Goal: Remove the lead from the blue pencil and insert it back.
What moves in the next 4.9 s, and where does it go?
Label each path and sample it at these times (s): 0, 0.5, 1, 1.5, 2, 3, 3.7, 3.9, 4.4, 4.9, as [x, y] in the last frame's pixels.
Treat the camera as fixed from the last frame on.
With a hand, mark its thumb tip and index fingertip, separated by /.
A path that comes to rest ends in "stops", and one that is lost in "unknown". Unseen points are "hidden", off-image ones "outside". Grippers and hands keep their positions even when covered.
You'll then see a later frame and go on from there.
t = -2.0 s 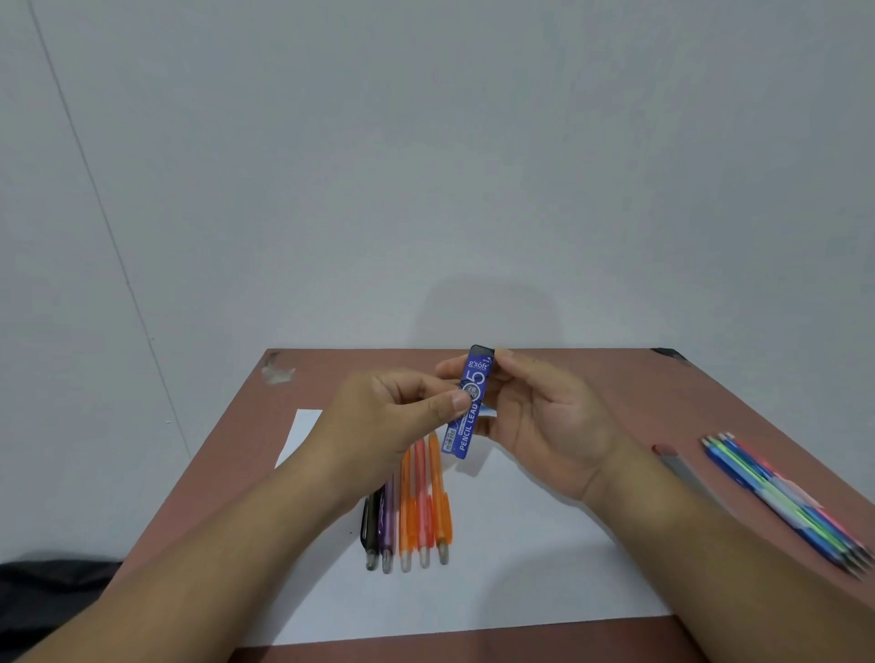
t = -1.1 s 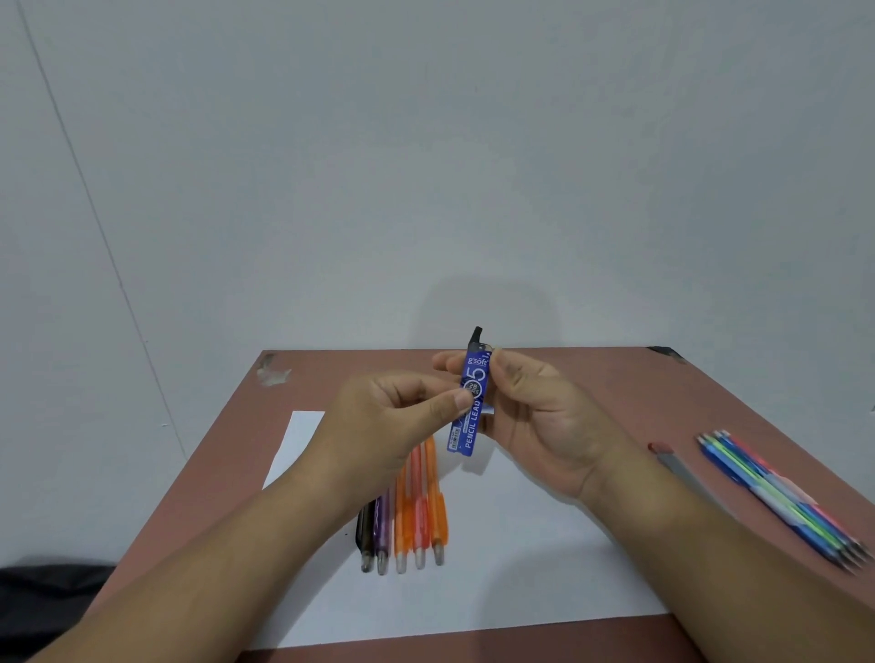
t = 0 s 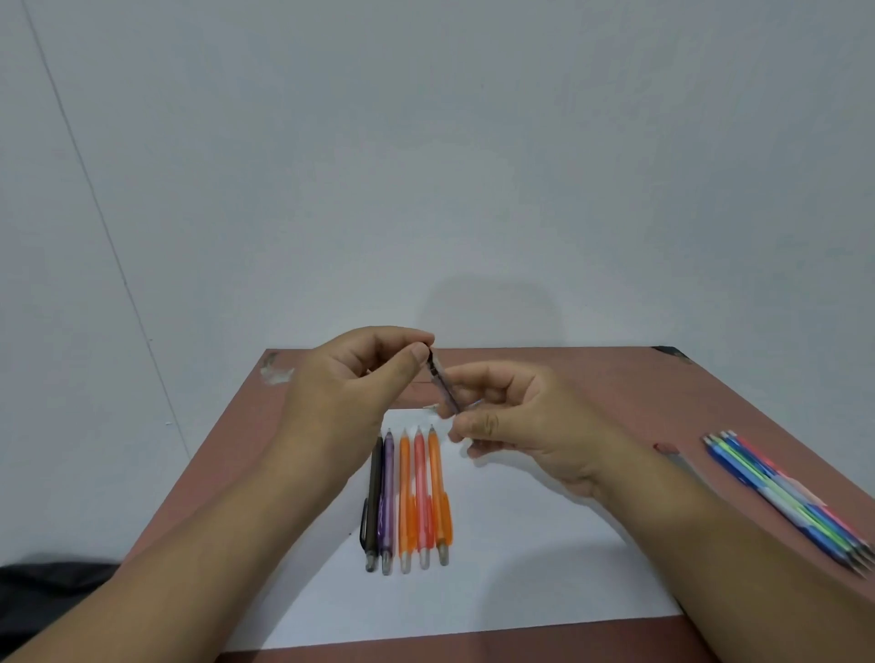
pencil lead case with blue label and black lid: [447, 390] [502, 355] [497, 372] [501, 371] [499, 379] [497, 372] [496, 365] [493, 366] [489, 368] [494, 363]
left hand: [420, 345]/[432, 340] [403, 339]/[472, 394] [400, 336]/[478, 400] [402, 337]/[479, 404] [403, 337]/[479, 405] [404, 340]/[474, 404] [441, 379]/[450, 387] [444, 387]/[451, 388] [434, 375]/[446, 381] [417, 367]/[431, 375]
right hand: [454, 428]/[437, 382] [514, 370]/[482, 327] [530, 373]/[471, 338] [527, 372]/[471, 322] [524, 376]/[467, 339] [522, 370]/[470, 331] [524, 369]/[480, 340] [517, 373]/[476, 342] [510, 376]/[471, 343] [511, 372]/[477, 338]

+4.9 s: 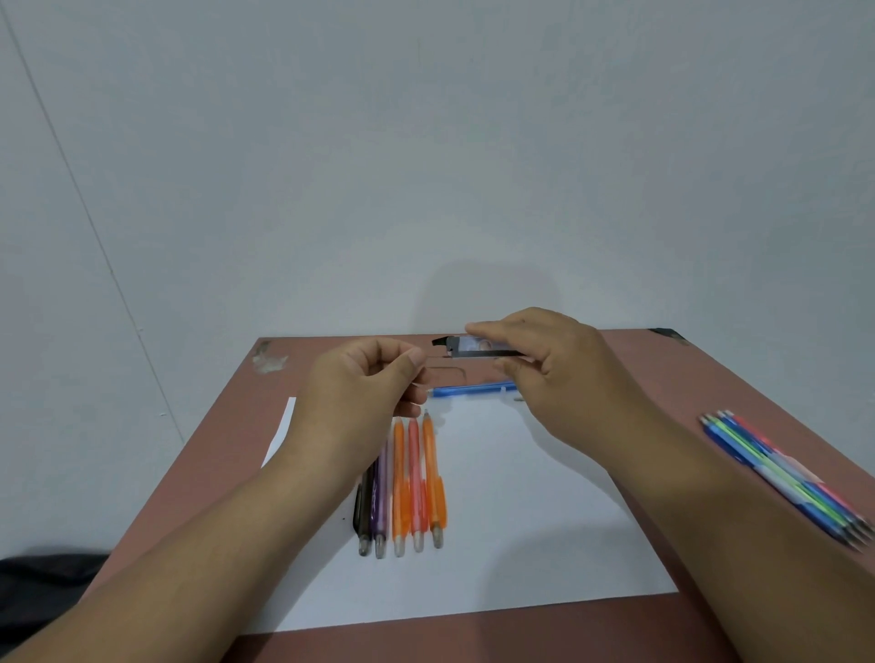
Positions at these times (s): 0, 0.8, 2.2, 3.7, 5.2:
pencil lead case with blue label and black lid: [488, 346] [510, 334] [486, 382] [491, 473] [491, 473]
blue mechanical pencil: [477, 390] [477, 390] [477, 390] [477, 390] [460, 336]
thin graphite lead: [439, 358] [407, 329] [391, 329] [493, 329] [508, 308]
left hand: [409, 351]/[423, 359] [349, 320]/[367, 337] [340, 330]/[360, 346] [425, 344]/[432, 339] [450, 353]/[450, 342]
right hand: [505, 355]/[470, 321] [518, 347]/[489, 311] [480, 389]/[466, 331] [510, 344]/[502, 349] [498, 329]/[500, 317]

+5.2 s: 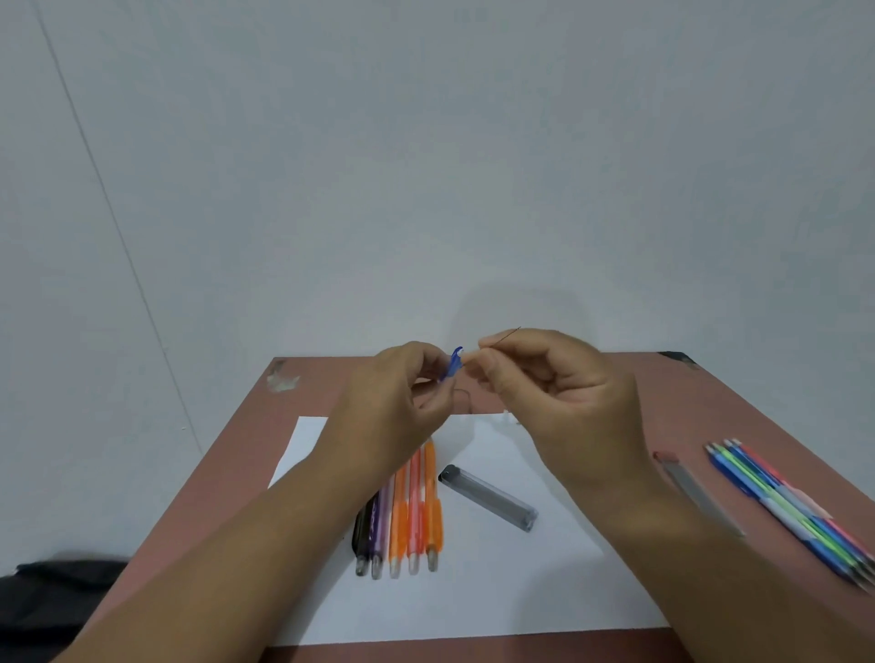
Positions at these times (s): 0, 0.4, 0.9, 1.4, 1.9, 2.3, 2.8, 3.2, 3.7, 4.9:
blue mechanical pencil: [450, 366] [438, 371] [437, 375] [441, 376] [444, 378] [449, 381] [453, 378] [434, 372] [423, 376] [425, 381]
thin graphite lead: [496, 340] [501, 337] [493, 340] [486, 347] [478, 351] hidden hidden hidden hidden hidden
small white pencil eraser: [515, 425] [515, 425] [515, 425] [515, 425] [515, 425] [515, 425] [515, 425] [515, 425] [516, 424] [484, 372]
left hand: [449, 379]/[449, 368] [440, 379]/[440, 366] [440, 382]/[442, 369] [445, 382]/[447, 370] [446, 384]/[448, 372] [450, 390]/[455, 376] [460, 385]/[454, 376] [440, 379]/[433, 369] [429, 377]/[429, 361] [431, 383]/[432, 364]
right hand: [488, 360]/[488, 349] [491, 356]/[488, 341] [487, 359]/[484, 343] [481, 365]/[479, 352] [484, 362]/[476, 356] [486, 362]/[482, 334] [474, 375]/[468, 347] [534, 372]/[518, 365] [524, 415]/[524, 426] [505, 369]/[493, 362]

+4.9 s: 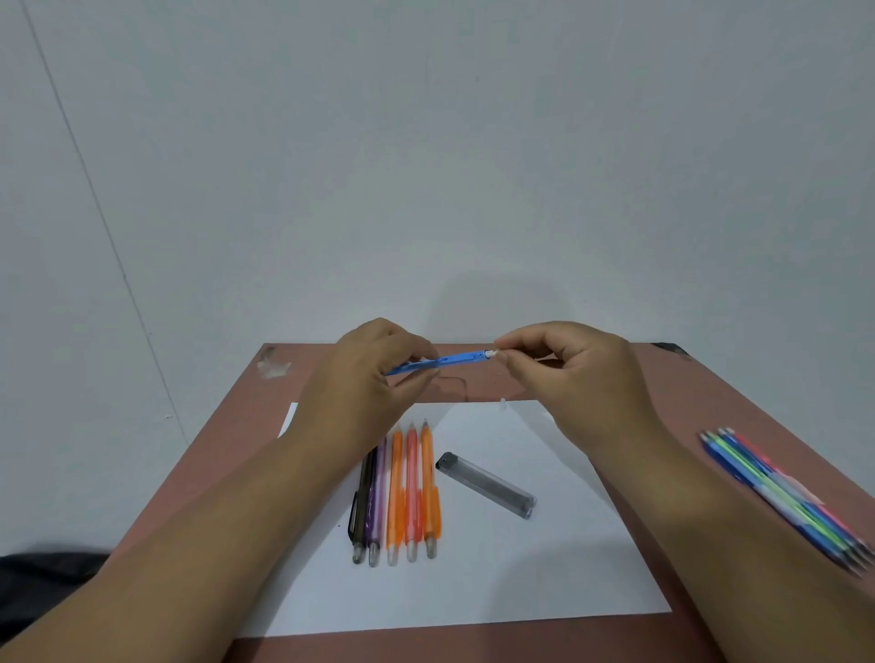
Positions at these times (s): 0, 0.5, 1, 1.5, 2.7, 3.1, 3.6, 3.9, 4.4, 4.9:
blue mechanical pencil: [429, 364] [432, 364] [435, 367] [430, 365] [431, 367] [433, 369] [436, 370] [465, 370] [580, 359] [590, 361]
small clear pencil cap: [503, 403] [503, 403] [503, 403] [503, 403] [499, 355] [498, 361] [493, 363] [503, 342] [635, 314] [656, 318]
left hand: [431, 368]/[432, 349] [424, 366]/[434, 351] [432, 371]/[439, 356] [427, 369]/[431, 352] [423, 370]/[432, 354] [423, 371]/[433, 355] [426, 373]/[438, 360] [470, 383]/[466, 371] [442, 318]/[514, 406] [443, 316]/[539, 415]
right hand: [508, 354]/[496, 347] [501, 360]/[501, 349] [502, 361]/[501, 350] [507, 394]/[495, 363] [502, 358]/[502, 347] [504, 364]/[501, 354] [496, 365]/[493, 356] [506, 340]/[481, 346] [625, 307]/[614, 332] [639, 316]/[637, 346]

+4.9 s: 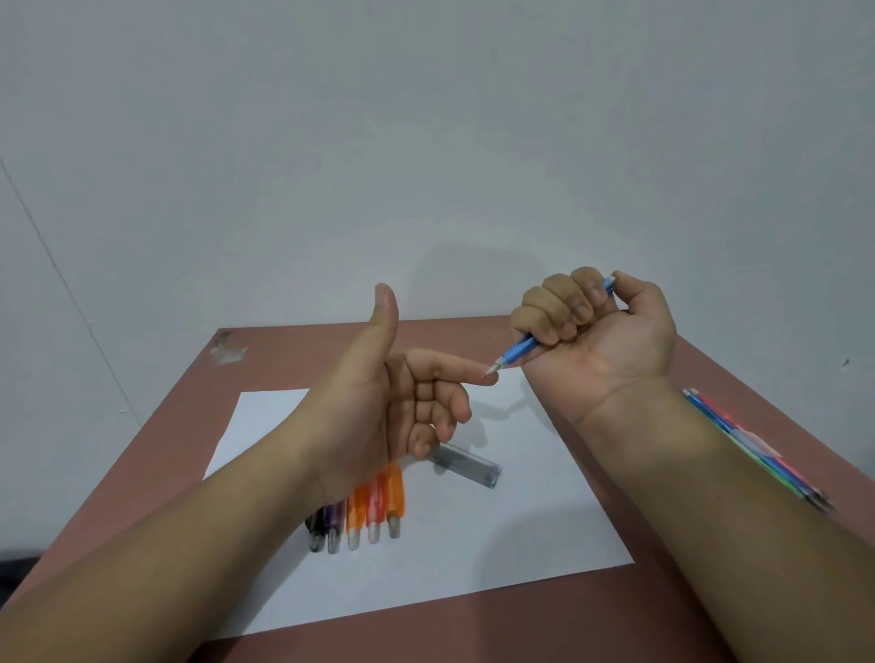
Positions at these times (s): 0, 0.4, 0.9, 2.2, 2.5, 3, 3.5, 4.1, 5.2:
blue mechanical pencil: [551, 327] [555, 328] [559, 329] [562, 326] [567, 322] [564, 325] [558, 328] [548, 320] [601, 330]
small clear pencil cap: [614, 278] [620, 280] [624, 281] [630, 279] [635, 281] [630, 284] [624, 284] [610, 275] hidden
left hand: [391, 284]/[498, 384] [395, 286]/[502, 381] [396, 288]/[500, 384] [418, 301]/[501, 381] [454, 406]/[501, 374] [481, 391]/[502, 370] [482, 374]/[496, 374] [480, 375]/[487, 382] [567, 422]/[565, 368]
right hand: [599, 278]/[596, 309] [607, 275]/[598, 308] [610, 276]/[601, 309] [620, 265]/[607, 307] [624, 270]/[614, 306] [614, 276]/[612, 310] [606, 276]/[606, 311] [610, 253]/[588, 296] [596, 325]/[576, 322]

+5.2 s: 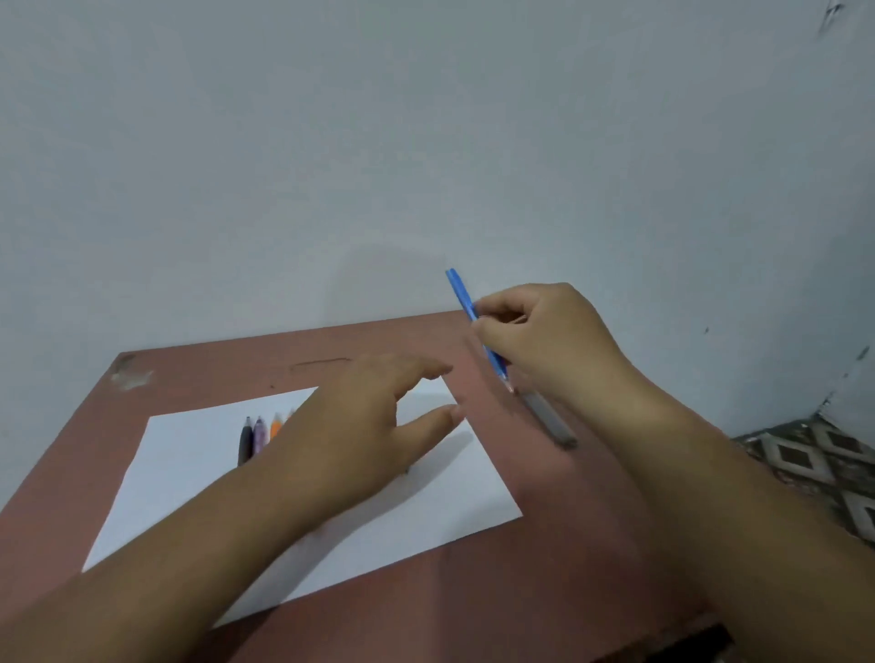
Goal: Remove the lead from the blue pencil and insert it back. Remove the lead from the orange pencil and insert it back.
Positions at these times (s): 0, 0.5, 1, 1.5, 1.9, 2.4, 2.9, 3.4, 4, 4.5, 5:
pencil lead case with blue label and black lid: [375, 455] [375, 455] [375, 455] [375, 455] [375, 455] [357, 458] [378, 435] [354, 435] [303, 433] stops
blue mechanical pencil: [479, 327] [594, 398] [592, 406] [588, 423] stops
orange mechanical pencil: [316, 480] [316, 480] [316, 480] [316, 480] [316, 480] [316, 480] [316, 480] [306, 474] [314, 346] [297, 334] [262, 346]
left hand: [462, 407]/[461, 360] [607, 466]/[576, 435] [597, 460]/[568, 436] [564, 456]/[523, 429] [395, 455]/[385, 403] [282, 507]/[294, 434] [272, 490]/[282, 434] [238, 460]/[254, 444] [235, 413]/[253, 385] [313, 320]/[316, 300] [293, 345]/[302, 329]
right hand: [487, 321]/[469, 319] [611, 409]/[592, 403] [600, 413]/[598, 418] [570, 402]/[572, 413] [472, 417]/[464, 410] [363, 454]/[363, 437] [388, 418]/[398, 429] [322, 466]/[306, 463] [338, 351]/[322, 354] [319, 335]/[308, 337] [342, 318]/[334, 307]

